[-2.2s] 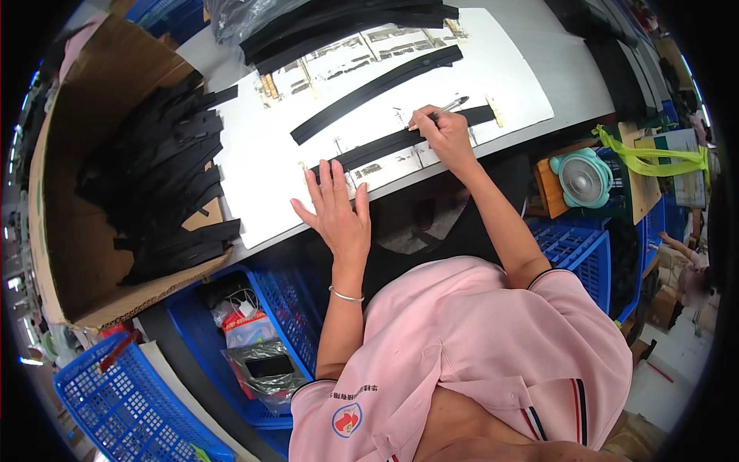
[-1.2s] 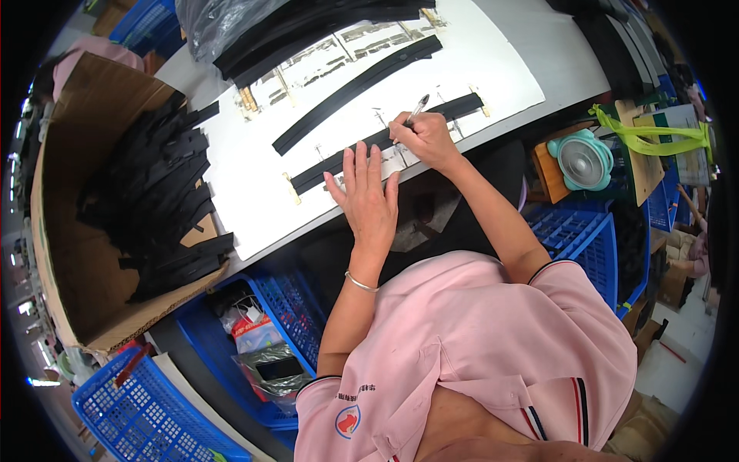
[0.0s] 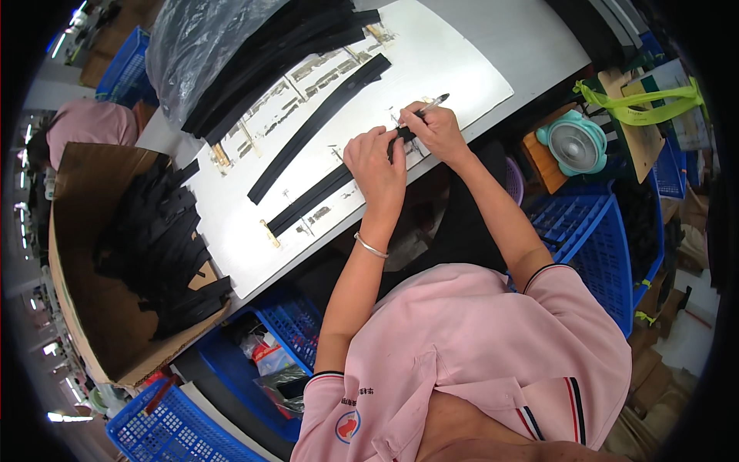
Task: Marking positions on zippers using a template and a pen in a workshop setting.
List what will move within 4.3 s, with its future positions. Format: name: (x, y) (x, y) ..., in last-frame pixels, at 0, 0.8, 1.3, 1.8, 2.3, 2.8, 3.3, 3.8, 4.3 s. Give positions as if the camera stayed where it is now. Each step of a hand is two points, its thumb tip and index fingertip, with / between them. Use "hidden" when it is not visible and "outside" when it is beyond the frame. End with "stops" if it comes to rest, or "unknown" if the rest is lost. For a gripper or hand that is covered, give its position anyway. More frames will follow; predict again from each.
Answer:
pen: (423, 111) (425, 113) (445, 102) (445, 100) (451, 101) (447, 100) stops
black zipper: (350, 171) (346, 175) (333, 131) (331, 129) (337, 126) (331, 130) (328, 133) (337, 129) (335, 127)
bunch of black zippers: (187, 310) (187, 310) (187, 310) (182, 313) (181, 297) (174, 287) (166, 279) (190, 265) (203, 275)
left hand: (400, 143)/(393, 136) (398, 152)/(388, 138) (346, 129)/(330, 116) (187, 275)/(178, 287) (184, 259)/(172, 273) (161, 248)/(162, 291) (163, 256)/(152, 284) (181, 248)/(172, 284) (157, 226)/(150, 236)
right hand: (402, 114)/(402, 120) (407, 119)/(407, 129) (423, 106)/(418, 116) stops

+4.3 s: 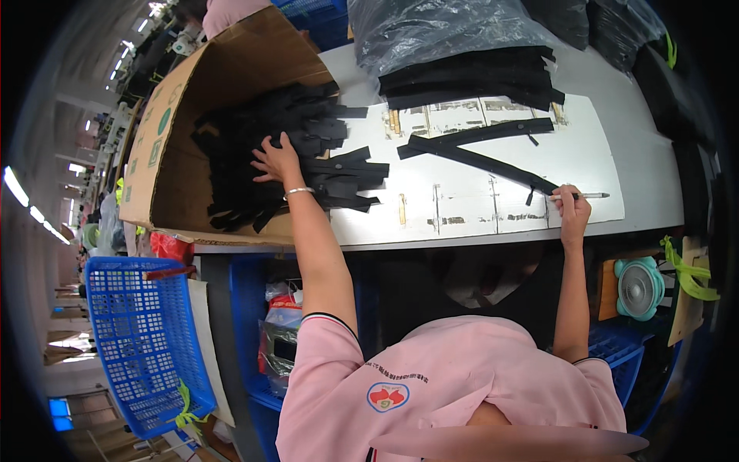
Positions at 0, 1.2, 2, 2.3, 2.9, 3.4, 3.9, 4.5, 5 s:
pen: (578, 196) (583, 193) (415, 175) (438, 173) (533, 240) (566, 244) (572, 243) (481, 189) (468, 194)
black zipper: (490, 163) (492, 160) (479, 146) stops
black zipper: hidden hidden (338, 167) (359, 173) (459, 203) (488, 205) stops
left hand: (286, 134)/(271, 137) (338, 166)/(315, 153) (372, 189)/(343, 177) (355, 195)/(324, 184) (471, 235)/(465, 204) (468, 246)/(456, 212) (450, 237)/(430, 206) stops
right hand: (564, 187)/(556, 192) (563, 180)/(557, 177) (413, 164)/(407, 161) (442, 179)/(433, 174) (532, 224)/(532, 216) (560, 223)/(568, 208) (567, 219)/(572, 206) (455, 190)/(451, 193) (448, 195)/(451, 198)

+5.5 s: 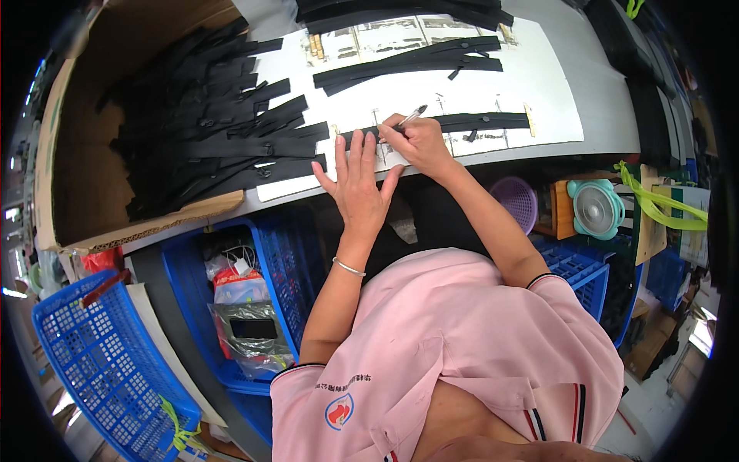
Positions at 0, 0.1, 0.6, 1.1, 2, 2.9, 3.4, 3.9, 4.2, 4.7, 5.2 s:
pen: (402, 124) (400, 121) (472, 107) (464, 110) (528, 111) (516, 113) (533, 118) (538, 116) (535, 114) (499, 123) (523, 165)
black zipper: (436, 124) (435, 124) (431, 126) (431, 127) (431, 125) (423, 129) (431, 126) (412, 73) stops
black zipper: hidden hidden hidden hidden hidden hidden hidden (240, 150) (242, 155) (385, 136) (440, 120)
left hand: (398, 168)/(370, 138) (397, 168)/(368, 139) (395, 170)/(365, 139) (445, 159)/(431, 128) (439, 154)/(429, 130) (482, 129)/(483, 121) (479, 153)/(475, 124) (396, 123)/(401, 91) (277, 166)/(279, 146) (439, 123)/(443, 111) (430, 132)/(431, 116)
right hand: (383, 130)/(387, 135) (383, 131)/(387, 136) (451, 104)/(448, 113) (445, 106)/(444, 114) (509, 103)/(502, 112) (501, 108)/(495, 116) (516, 112)/(508, 119) (517, 108)/(509, 112) (517, 106)/(509, 110) (501, 113)/(499, 101) (515, 138)/(519, 121)

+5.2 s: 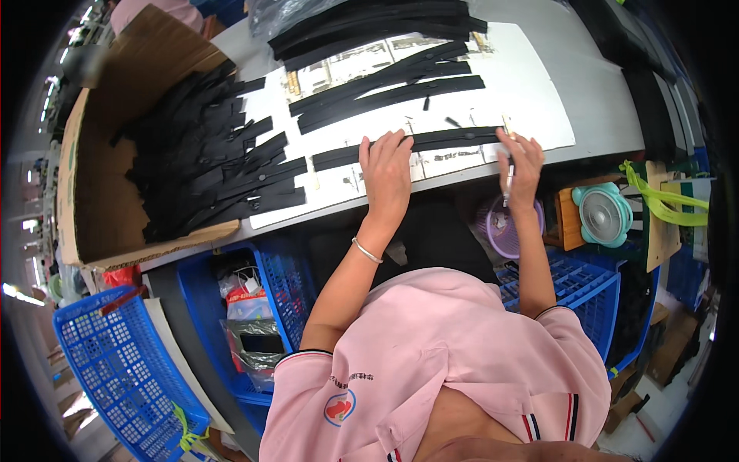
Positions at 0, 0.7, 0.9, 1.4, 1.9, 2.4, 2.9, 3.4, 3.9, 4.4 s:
pen: (509, 179) (516, 173) (465, 150) (385, 142) (383, 145) (416, 136) (448, 126) (445, 131) (482, 127) (513, 117)
right hand: (499, 151)/(500, 133) (500, 141)/(495, 129) (425, 142)/(418, 137) (362, 150)/(365, 150) (363, 158)/(366, 160) (389, 144)/(388, 151) (424, 126)/(422, 134) (422, 135)/(422, 143) (459, 128)/(453, 139) (490, 114)/(483, 124)

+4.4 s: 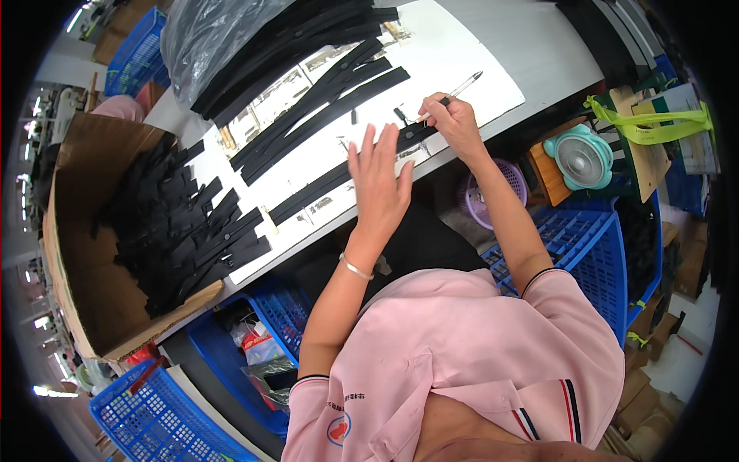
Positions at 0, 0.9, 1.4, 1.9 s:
pen: (449, 97) (430, 112) (434, 113) (499, 151)
left hand: (406, 164)/(390, 130) (410, 143)/(407, 139) (410, 144)/(406, 138) (409, 156)/(397, 133)
right hand: (425, 103)/(420, 114) (411, 116)/(412, 120) (415, 123)/(417, 132) (451, 143)/(443, 141)

